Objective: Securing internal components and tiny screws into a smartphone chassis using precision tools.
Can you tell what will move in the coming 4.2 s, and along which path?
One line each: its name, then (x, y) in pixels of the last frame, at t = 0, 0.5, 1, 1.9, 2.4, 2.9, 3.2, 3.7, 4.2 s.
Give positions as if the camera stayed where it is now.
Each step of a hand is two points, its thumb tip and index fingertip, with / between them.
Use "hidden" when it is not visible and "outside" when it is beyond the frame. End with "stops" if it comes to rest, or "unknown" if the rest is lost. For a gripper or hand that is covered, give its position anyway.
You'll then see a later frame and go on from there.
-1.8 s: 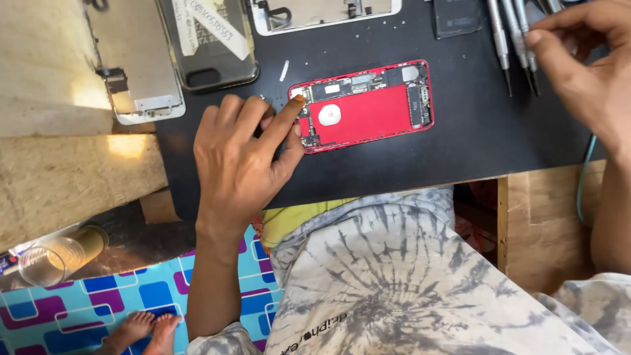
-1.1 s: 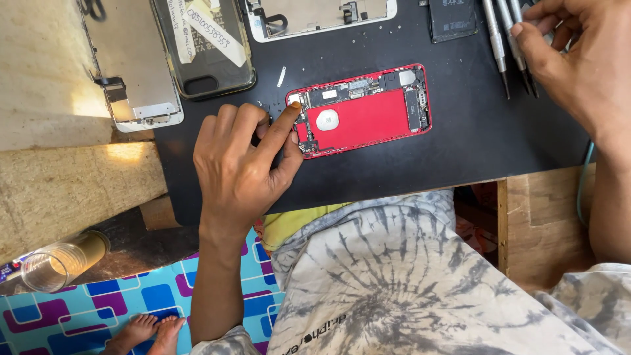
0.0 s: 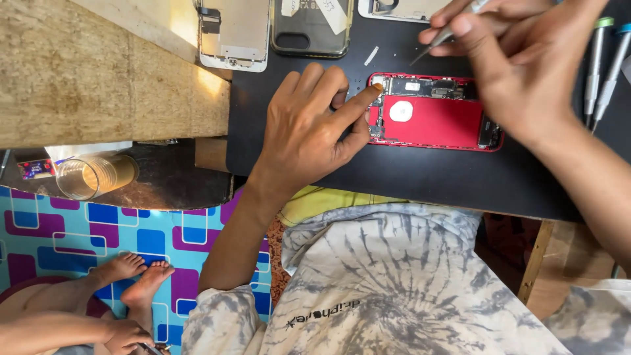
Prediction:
red-capped precision screwdriver: (463, 15) (464, 6) (455, 5) (455, 2) (452, 16) (429, 62) (424, 59) (410, 61) (395, 69)
right hand: (461, 10)/(503, 5) (459, 8)/outside (444, 10)/outside (446, 8)/outside (453, 14)/outside (408, 82)/(466, 35) (403, 79)/(456, 36) (391, 83)/(441, 24) (381, 85)/(411, 34)

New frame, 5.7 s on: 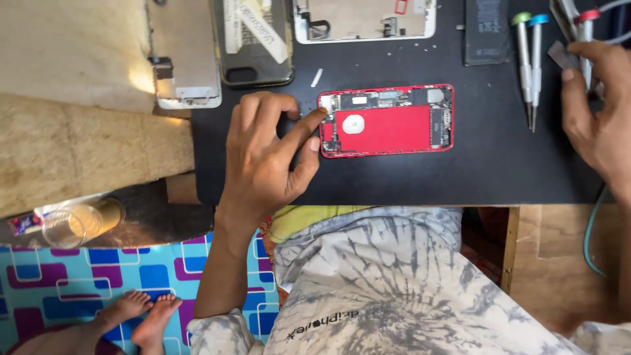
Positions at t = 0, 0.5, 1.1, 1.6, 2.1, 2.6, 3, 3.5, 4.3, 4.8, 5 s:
left hand: (310, 134)/(321, 113) (337, 165)/(302, 160) (330, 152)/(309, 162) (329, 152)/(311, 165) (330, 151)/(315, 151) (325, 150)/(311, 153) (324, 151)/(310, 154) (324, 151)/(310, 153) (328, 152)/(314, 153) (326, 152)/(312, 145) (326, 152)/(313, 145)
right hand: (577, 67)/(576, 46) (424, 157)/(428, 82) (421, 155)/(440, 100) (425, 156)/(452, 101) (412, 163)/(416, 103) (360, 173)/(346, 141) (354, 170)/(341, 141) (348, 169)/(338, 138) (348, 169)/(346, 136) (349, 167)/(327, 147) (350, 167)/(329, 148)

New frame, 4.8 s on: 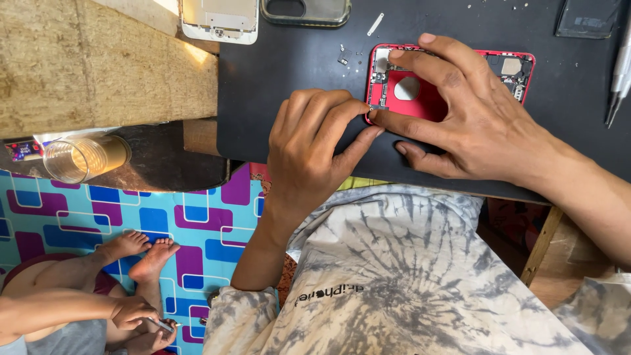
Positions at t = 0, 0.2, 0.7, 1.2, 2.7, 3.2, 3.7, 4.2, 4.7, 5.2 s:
green-capped precision screwdriver: (622, 57) (622, 57) (622, 57) (622, 57) (622, 57) (622, 57) outside outside outside outside
left hand: (379, 119)/(364, 109) (380, 119)/(365, 108) (383, 116)/(368, 107) (387, 119)/(375, 106) (385, 120)/(373, 104) (386, 123)/(374, 105) (386, 118)/(375, 102) stops
right hand: (397, 141)/(375, 114) (398, 141)/(377, 115) (518, 70)/(494, 55) (513, 83)/(493, 67) outside outside outside outside outside outside

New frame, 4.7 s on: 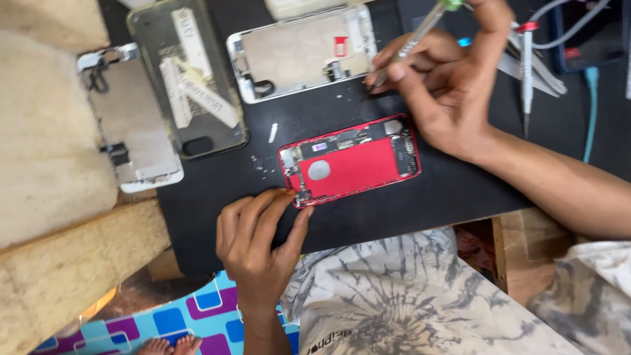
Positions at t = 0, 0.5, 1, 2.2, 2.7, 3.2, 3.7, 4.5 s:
green-capped precision screwdriver: (414, 41) (431, 30) (420, 32) (407, 47) (402, 51) (404, 52) (403, 52) (383, 137)
right hand: (396, 67)/(458, 2) (435, 33)/outside (427, 30)/outside (418, 23)/outside (419, 24)/outside (417, 26)/(472, 3) (416, 26)/(472, 4) (384, 134)/(435, 111)

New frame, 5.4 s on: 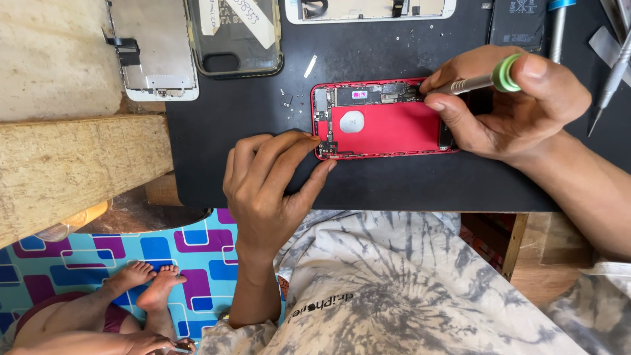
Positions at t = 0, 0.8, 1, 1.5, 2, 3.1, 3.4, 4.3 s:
green-capped precision screwdriver: (471, 84) (469, 88) (466, 88) (467, 83) (472, 81) (471, 92) (474, 82) (499, 67)
right hand: (429, 101)/(528, 60) (438, 97)/(521, 69) (434, 105)/(516, 71) (438, 96)/(518, 61) (439, 91)/(524, 63) (435, 102)/(523, 63) (437, 95)/(529, 62) (462, 83)/(568, 53)

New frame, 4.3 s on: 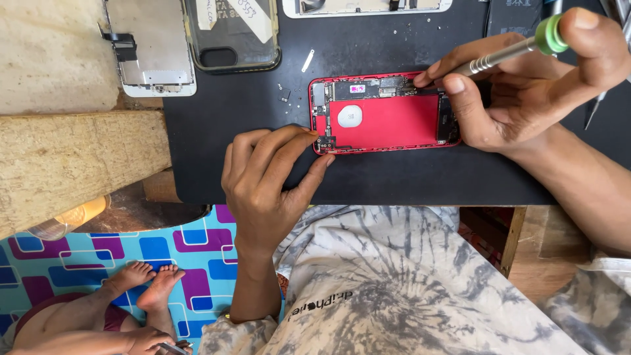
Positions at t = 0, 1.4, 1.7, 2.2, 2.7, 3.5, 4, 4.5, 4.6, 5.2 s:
green-capped precision screwdriver: (495, 58) outside outside outside outside (511, 6) outside outside outside outside
right hand: (458, 75)/(563, 41) outside outside outside outside (470, 23)/outside (498, 7)/outside outside outside outside

